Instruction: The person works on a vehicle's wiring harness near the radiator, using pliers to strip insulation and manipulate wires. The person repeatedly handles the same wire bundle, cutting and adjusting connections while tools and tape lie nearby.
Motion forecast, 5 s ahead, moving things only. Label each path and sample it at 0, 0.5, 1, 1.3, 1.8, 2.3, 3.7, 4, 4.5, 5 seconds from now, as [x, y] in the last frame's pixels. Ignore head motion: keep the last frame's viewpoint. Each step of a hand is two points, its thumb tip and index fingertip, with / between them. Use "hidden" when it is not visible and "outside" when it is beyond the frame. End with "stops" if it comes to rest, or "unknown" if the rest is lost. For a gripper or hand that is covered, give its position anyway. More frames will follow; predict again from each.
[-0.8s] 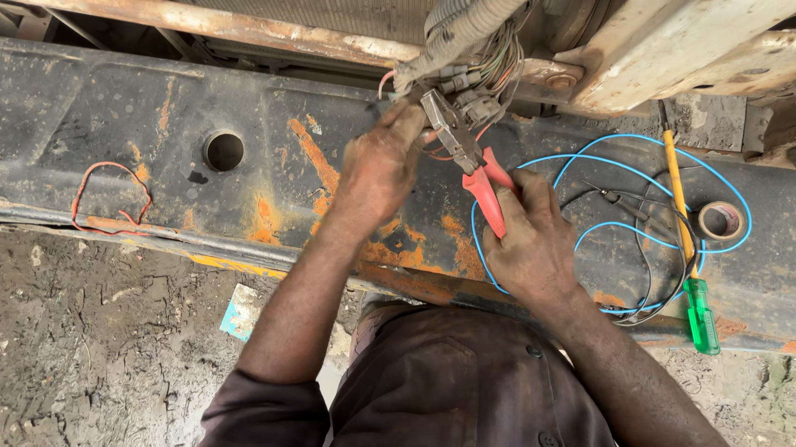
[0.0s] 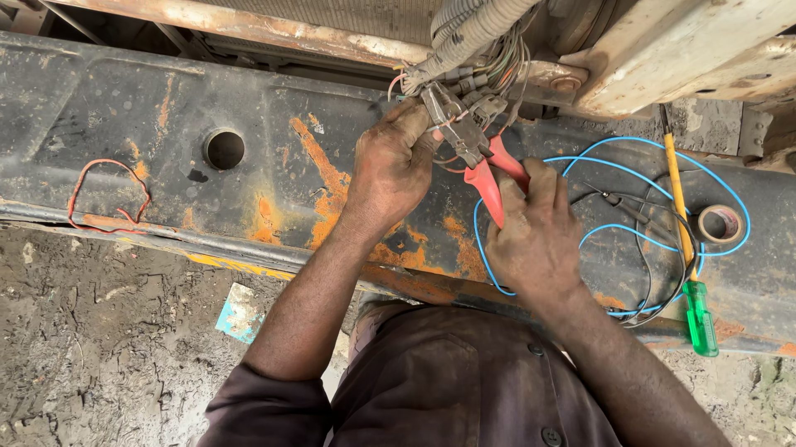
red-handled pliers: [478, 155] [477, 148] [507, 195] [602, 190] [588, 136] [575, 106] [559, 92] [555, 107] [561, 148] [591, 106]
multicolored wire bundle with connectors: [470, 92] [466, 87] [460, 87] [459, 94] [428, 94] [430, 90] [464, 89] [464, 86] [472, 97] [471, 96]
left hand: [438, 132]/[450, 101] [432, 124]/[438, 116] [417, 124]/[425, 112] [551, 144]/[566, 109] [533, 11]/[535, 7] [552, 44]/[551, 40] [540, 46]/[541, 32] [532, 42]/[525, 44] [514, 34]/[520, 24] [513, 22]/[521, 20]
right hand: [502, 208]/[498, 170] [506, 224]/[476, 199] [524, 280]/[491, 249] [574, 268]/[568, 229] [572, 216]/[583, 162] [556, 180]/[570, 130] [569, 160]/[586, 110] [569, 184]/[535, 147] [546, 223]/[533, 192] [576, 193]/[583, 183]

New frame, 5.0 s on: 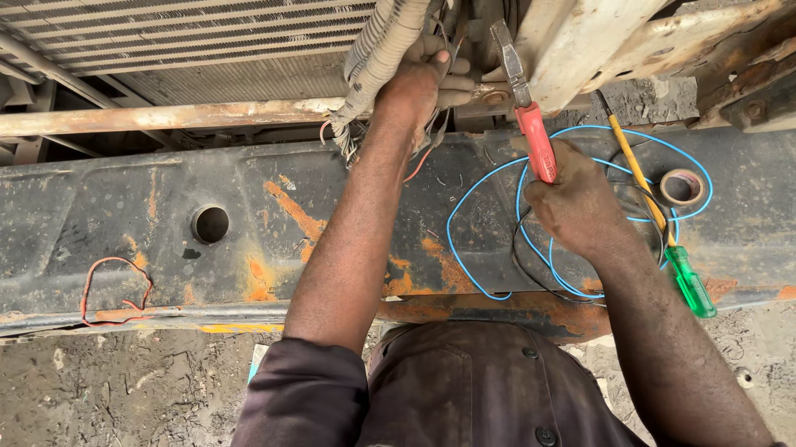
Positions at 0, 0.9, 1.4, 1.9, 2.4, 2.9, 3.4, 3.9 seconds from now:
red-handled pliers: [527, 109] [496, 104] [524, 119] [484, 104] [489, 90] [500, 96] [521, 238] [756, 243]
multicolored wire bundle with connectors: [423, 124] [422, 130] [423, 132] [422, 133] [414, 134] [407, 132] [406, 132] [399, 127]
left hand: [441, 53]/[449, 49] [454, 72]/[461, 76] [449, 65]/[457, 71] [450, 71]/[453, 78] [448, 63]/[451, 64] [437, 68]/[443, 77] [426, 62]/[429, 60] [449, 162]/[455, 151]
right hand: [536, 189]/[541, 178] [521, 167]/[516, 117] [526, 187]/[505, 164] [511, 165]/[503, 104] [522, 153]/[522, 152] [539, 157]/[493, 140] [539, 302]/[526, 281] [750, 293]/[788, 287]

